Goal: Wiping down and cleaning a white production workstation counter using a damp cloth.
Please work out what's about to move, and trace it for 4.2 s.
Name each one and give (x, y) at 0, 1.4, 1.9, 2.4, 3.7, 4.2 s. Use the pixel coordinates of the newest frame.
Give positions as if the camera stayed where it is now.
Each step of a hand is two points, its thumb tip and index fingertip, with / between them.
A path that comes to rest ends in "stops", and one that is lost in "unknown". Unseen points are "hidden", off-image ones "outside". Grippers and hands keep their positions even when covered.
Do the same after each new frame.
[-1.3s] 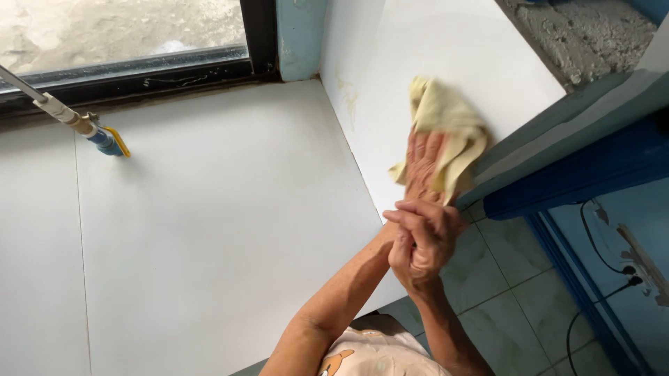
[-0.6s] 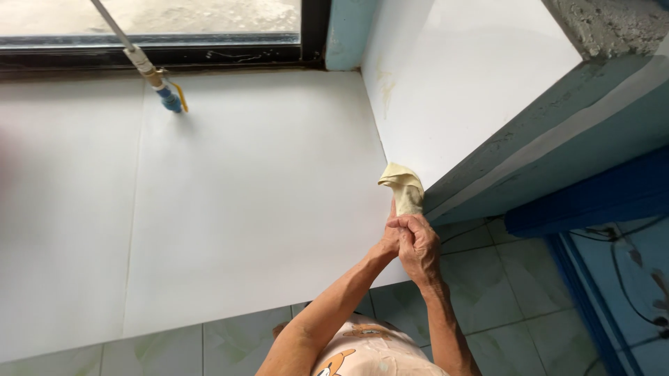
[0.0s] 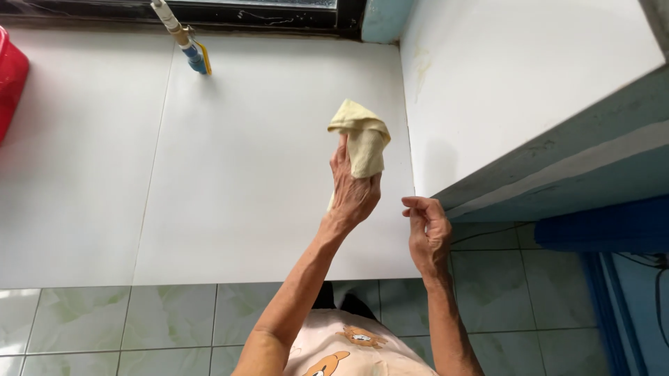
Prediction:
pale yellow cloth: (362, 136) (376, 59) (356, 77) (333, 57) (380, 95) (394, 179)
left hand: (377, 166)/(375, 140) (367, 71)/(370, 60) (352, 93)/(351, 71) (326, 64)/(322, 48) (376, 101)/(379, 93) (395, 195)/(397, 185)
right hand: (413, 208)/(406, 202) (365, 69)/(376, 45) (358, 79)/(359, 73) (328, 55)/(329, 45) (387, 114)/(396, 101) (404, 193)/(413, 185)

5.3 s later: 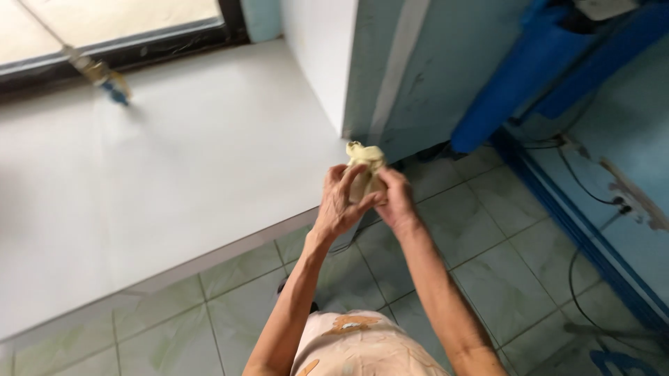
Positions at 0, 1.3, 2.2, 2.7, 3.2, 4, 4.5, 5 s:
pale yellow cloth: (365, 167) (295, 120) (329, 165) (310, 121) (306, 106) (333, 143) (331, 138) (313, 143)
left hand: (374, 187)/(368, 167) (251, 92)/(261, 89) (324, 176)/(328, 154) (309, 137)/(311, 118) (308, 116)/(309, 99) (336, 165)/(339, 147) (339, 159)/(341, 141) (307, 166)/(305, 143)
right hand: (386, 165)/(370, 161) (351, 97)/(352, 99) (355, 167)/(360, 147) (315, 135)/(316, 119) (310, 120)/(311, 101) (338, 164)/(338, 148) (346, 158)/(344, 145) (312, 161)/(311, 142)

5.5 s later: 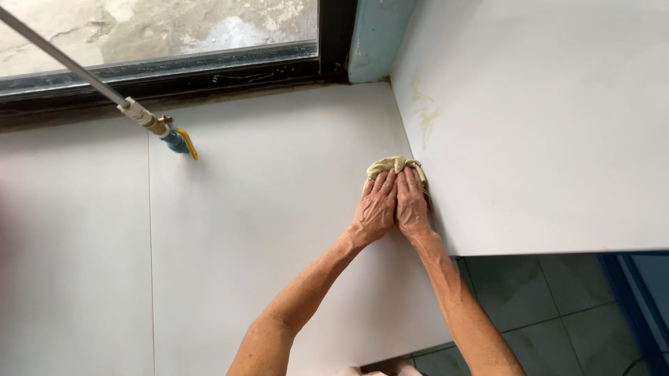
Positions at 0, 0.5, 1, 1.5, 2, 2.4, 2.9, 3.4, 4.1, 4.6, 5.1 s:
pale yellow cloth: (397, 175) (390, 67) (381, 98) (404, 224) (352, 130) (347, 121) (237, 107) (349, 92) (194, 116) (339, 89) (333, 96)
left hand: (396, 201)/(398, 175) (382, 90)/(381, 67) (378, 122)/(380, 104) (392, 242)/(402, 235) (292, 177)/(287, 173) (298, 128)/(304, 109) (234, 135)/(215, 104) (360, 119)/(355, 89) (218, 125)/(189, 120) (367, 117)/(348, 91) (330, 111)/(333, 95)
right hand: (398, 189)/(401, 169) (388, 76)/(389, 64) (385, 116)/(388, 102) (414, 240)/(411, 228) (364, 153)/(362, 120) (328, 123)/(331, 104) (219, 135)/(212, 110) (354, 101)/(359, 100) (182, 130)/(175, 120) (344, 99)/(344, 93) (343, 108)/(339, 103)

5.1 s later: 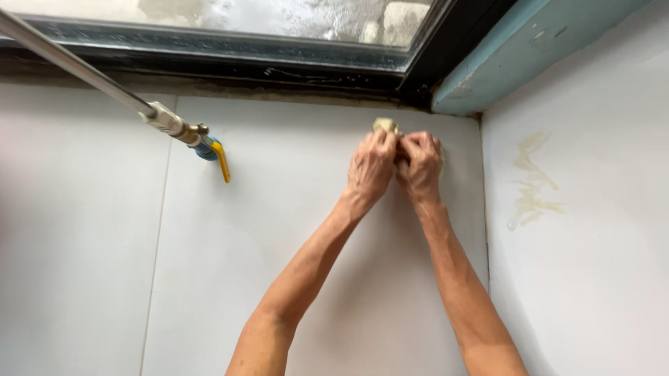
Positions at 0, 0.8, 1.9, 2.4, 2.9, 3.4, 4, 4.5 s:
pale yellow cloth: (395, 138) (406, 182) (420, 160) (426, 213) (456, 111) (439, 227) (406, 139) (405, 332)
left hand: (387, 154)/(395, 138) (386, 180)/(388, 168) (405, 143)/(408, 139) (415, 207)/(416, 201) (433, 117)/(437, 112) (429, 230)/(429, 228) (388, 157)/(385, 132) (381, 340)/(369, 340)
right hand: (402, 153)/(399, 148) (394, 177)/(394, 169) (409, 147)/(416, 143) (421, 214)/(425, 207) (439, 132)/(457, 103) (440, 250)/(443, 239) (401, 156)/(394, 139) (401, 328)/(395, 324)

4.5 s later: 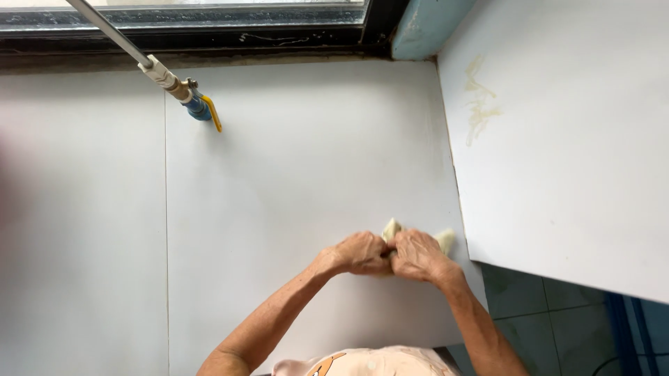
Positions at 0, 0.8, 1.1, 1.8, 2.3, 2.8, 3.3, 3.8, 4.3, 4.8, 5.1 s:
pale yellow cloth: (406, 242) (427, 140) (440, 205) (430, 343) (360, 315) (407, 195) (399, 181) (432, 308) (438, 256) (428, 184) (429, 156)
left hand: (386, 250)/(375, 253) (409, 159)/(413, 149) (423, 221)/(420, 216) (417, 338)/(412, 306) (343, 305)/(340, 276) (387, 228)/(389, 198) (396, 208)/(397, 187) (432, 328)/(436, 313) (417, 283)/(420, 256) (413, 209)/(419, 183) (413, 180)/(421, 154)
right hand: (402, 240)/(396, 239) (426, 162)/(425, 148) (427, 219)/(429, 211) (452, 332)/(428, 314) (391, 318)/(377, 278) (395, 226)/(410, 195) (401, 196)/(403, 183) (440, 311)/(440, 305) (432, 279)/(442, 258) (407, 213)/(428, 183) (410, 178)/(429, 151)

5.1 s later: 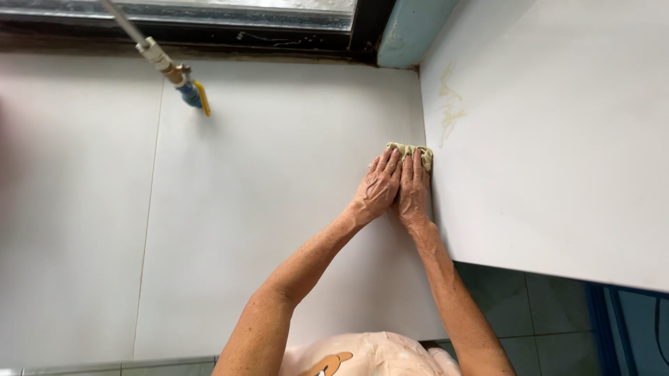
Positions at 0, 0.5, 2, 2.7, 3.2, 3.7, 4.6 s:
pale yellow cloth: (409, 160) (400, 72) (421, 242) (348, 266) (272, 226) (269, 222) (299, 223)
left hand: (394, 182)/(401, 157) (393, 104)/(393, 86) (406, 271)/(411, 264) (318, 253)/(329, 244) (184, 186)/(194, 177) (231, 224)/(216, 207) (261, 206)/(260, 186)
right hand: (392, 179)/(408, 154) (395, 101)/(402, 79) (415, 259)/(418, 246) (372, 267)/(366, 246) (356, 221)/(344, 211) (281, 212)/(303, 199) (347, 209)/(353, 201)

